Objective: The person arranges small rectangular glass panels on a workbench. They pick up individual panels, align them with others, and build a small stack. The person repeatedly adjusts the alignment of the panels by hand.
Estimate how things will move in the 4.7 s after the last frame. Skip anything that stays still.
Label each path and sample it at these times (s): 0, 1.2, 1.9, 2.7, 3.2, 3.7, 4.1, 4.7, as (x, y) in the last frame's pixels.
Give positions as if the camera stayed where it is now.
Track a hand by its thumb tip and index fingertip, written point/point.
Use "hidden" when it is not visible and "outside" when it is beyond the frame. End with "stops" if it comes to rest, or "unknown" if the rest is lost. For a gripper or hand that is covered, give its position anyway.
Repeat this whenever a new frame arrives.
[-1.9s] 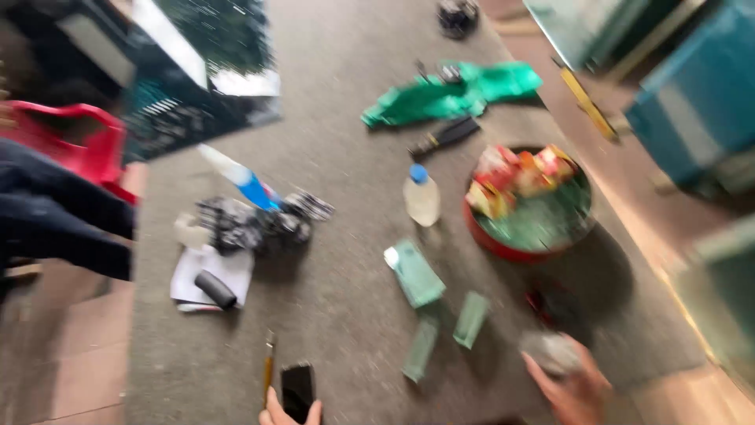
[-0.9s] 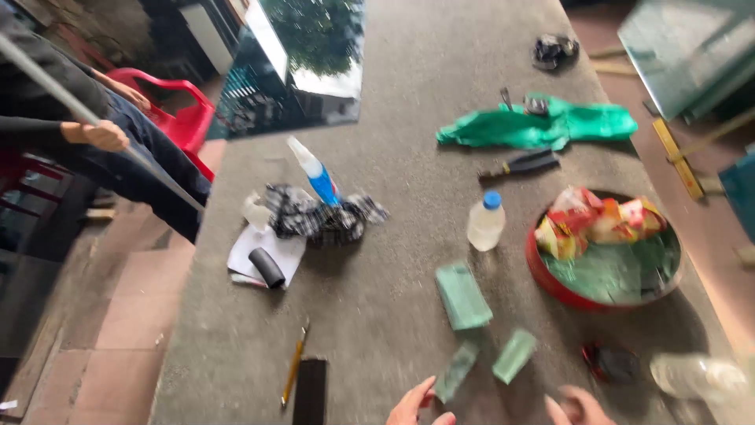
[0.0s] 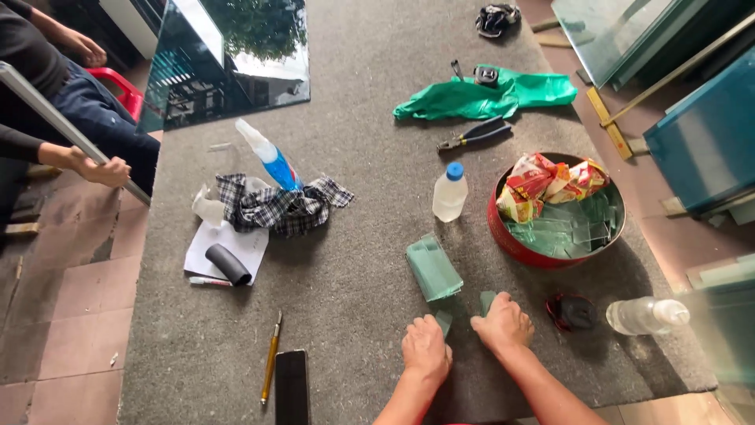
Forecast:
thin stack of narrow glass panels: (439, 327) (478, 334) (465, 344) stops
small fanned stack of glass panels: (487, 306) hidden (535, 328) stops
large stack of green glass panels: (434, 268) (434, 268) (434, 268) (434, 268) (434, 268) (433, 267) (430, 270) (400, 287)
left hand: (444, 347)/(432, 330) (485, 348)/(461, 330) (319, 391)/(266, 381) (296, 379)/(254, 365) (277, 356)/(242, 336) (422, 248)/(411, 267) (420, 246)/(408, 270) (397, 267)/(389, 280)

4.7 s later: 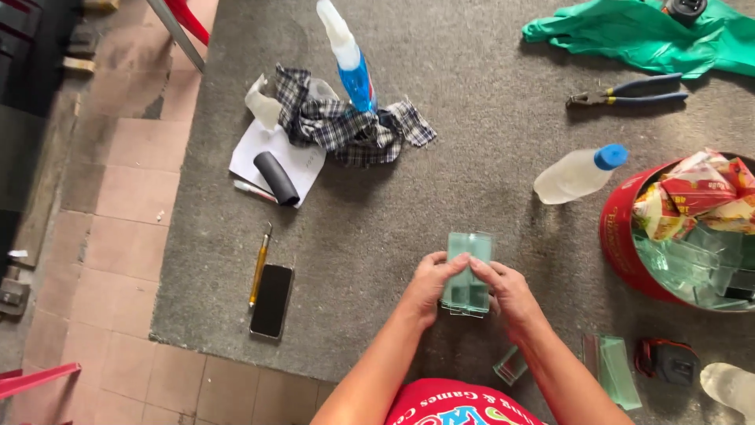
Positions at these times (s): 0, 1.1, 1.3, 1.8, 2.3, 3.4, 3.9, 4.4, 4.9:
large stack of green glass panels: (471, 273) (529, 271) (538, 271) stops
tall stack of narrow green glass panels: (458, 272) (404, 290) (393, 291) (375, 291) (392, 293) (350, 262) stops
single clear glass panel: hidden hidden hidden hidden hidden (413, 307) (424, 288) (424, 288) (429, 284)
left hand: (478, 255)/(456, 256) (422, 283)/(403, 264) (410, 283)/(395, 264) (365, 281)/(388, 278) (416, 308)/(406, 286) (348, 280)/(350, 261) (355, 281)/(343, 258) (360, 281)/(342, 255) (354, 288)/(339, 260)
right hand: (466, 260)/(466, 265) (517, 265)/(549, 252) (531, 263)/(553, 253) (542, 265)/(578, 239) (415, 290)/(413, 277) (413, 295)/(422, 293) (429, 301)/(440, 287) (435, 319)/(441, 302) (443, 308)/(457, 289)

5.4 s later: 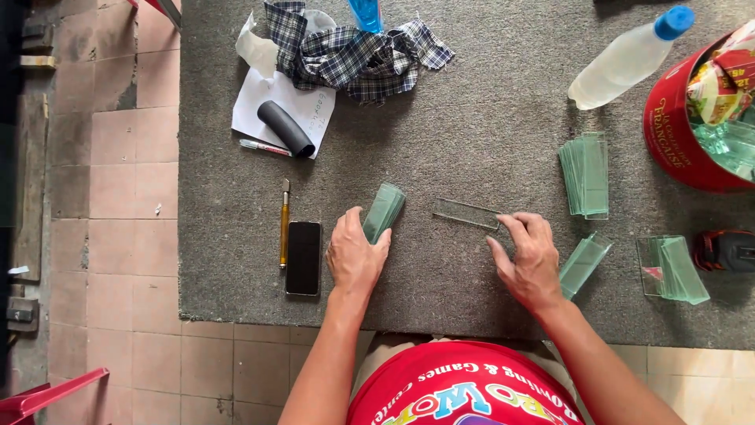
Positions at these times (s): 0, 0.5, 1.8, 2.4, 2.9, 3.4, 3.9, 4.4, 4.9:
single clear glass panel: (467, 214) (466, 216) (465, 211) (468, 216) (466, 215) (466, 219) (464, 216) (646, 178) (643, 181)
single clear glass panel: hidden hidden (463, 216) (466, 219) (464, 218) (456, 250) (446, 255) (473, 244) (463, 242)
left hand: (386, 235)/(360, 211) (389, 235)/(378, 218) (449, 222)/(433, 201) (451, 219)/(436, 197) (451, 219)/(435, 196) (443, 260)/(429, 246) (430, 267)/(425, 249) (460, 249)/(452, 226) (391, 235)/(368, 213)
right hand: (490, 238)/(497, 219) (470, 267)/(474, 247) (495, 219)/(495, 203) (492, 226)/(497, 209) (489, 226)/(495, 210) (491, 238)/(495, 216) (490, 228)/(487, 220) (679, 196)/(683, 192) (480, 249)/(480, 228)

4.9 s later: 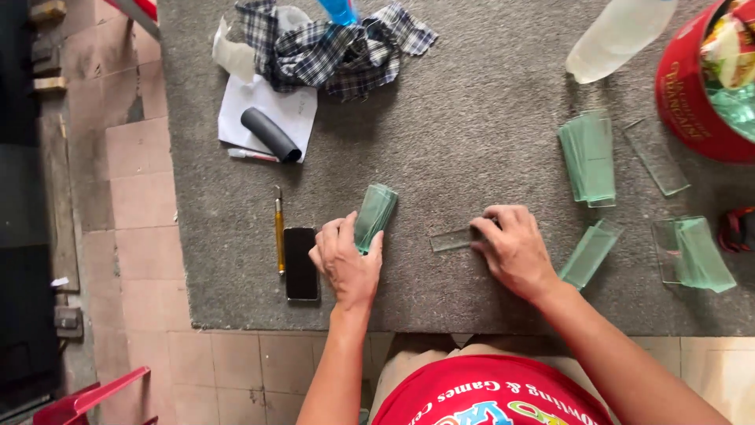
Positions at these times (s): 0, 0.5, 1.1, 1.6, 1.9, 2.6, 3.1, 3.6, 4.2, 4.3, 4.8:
single clear glass panel: (458, 238) (450, 205) (470, 205) (460, 206) stops
left hand: (380, 237)/(354, 216) (375, 235)/(356, 220) (467, 218)/(458, 200) (446, 229)/(417, 203) (445, 226)/(426, 208) (441, 223)/(424, 212) stops
right hand: (475, 244)/(473, 223) (467, 209)/(468, 191) (500, 205)/(500, 190) (493, 200)/(496, 187) (492, 198)/(494, 188) (495, 197)/(491, 189) (499, 197)/(492, 189) stops

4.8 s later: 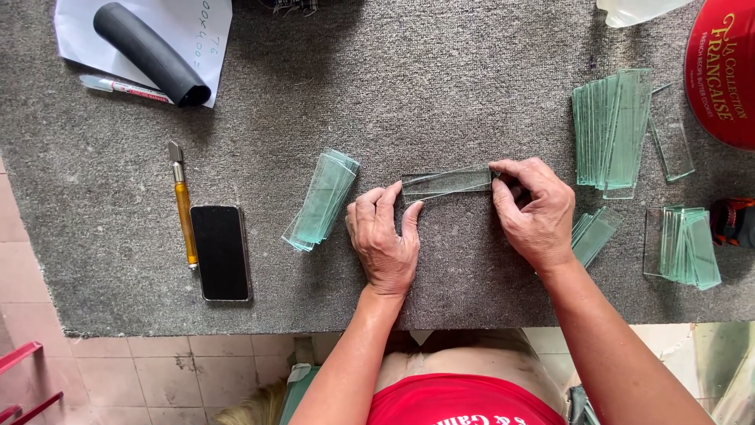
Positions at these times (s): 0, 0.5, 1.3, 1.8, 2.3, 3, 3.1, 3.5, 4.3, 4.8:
left hand: (421, 201)/(399, 183) (421, 202)/(397, 183) (421, 202)/(399, 184) (420, 202)/(399, 184) (420, 202)/(399, 184) (420, 201)/(399, 183) (420, 201)/(399, 183) (420, 202)/(398, 184) (380, 244)/(351, 232) (328, 218)/(309, 200)
right hand: (498, 179)/(490, 166) (498, 178)/(491, 165) (499, 178)/(493, 165) (500, 179)/(492, 166) (499, 179)/(492, 165) (499, 179)/(492, 165) (499, 178)/(492, 165) (499, 178)/(492, 164) (517, 213)/(514, 186) (468, 306)/(462, 287)

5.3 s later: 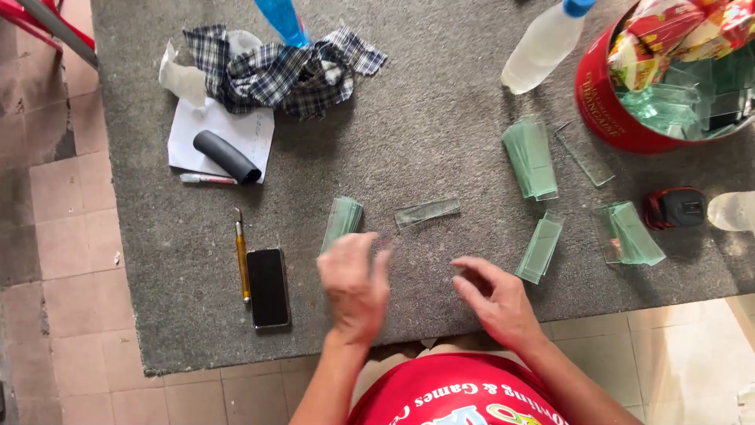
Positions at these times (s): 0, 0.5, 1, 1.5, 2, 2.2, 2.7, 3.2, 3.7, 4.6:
single clear glass panel: hidden (450, 261) (446, 236) (435, 216) (433, 212) stops
left hand: (386, 251)/(375, 237) (418, 271)/(411, 260) (417, 254)/(413, 249) (412, 237)/(407, 234) (410, 234)/(404, 232) (410, 234)/(404, 232) (409, 232)/(401, 227) stops
right hand: (459, 280)/(454, 265) (487, 237)/(484, 230) (474, 217)/(472, 206) (460, 204)/(456, 186) (458, 204)/(456, 185) (458, 205)/(457, 185) (457, 207)/(456, 185) (458, 207)/(457, 185) (462, 207)/(457, 186) (464, 205)/(458, 187)

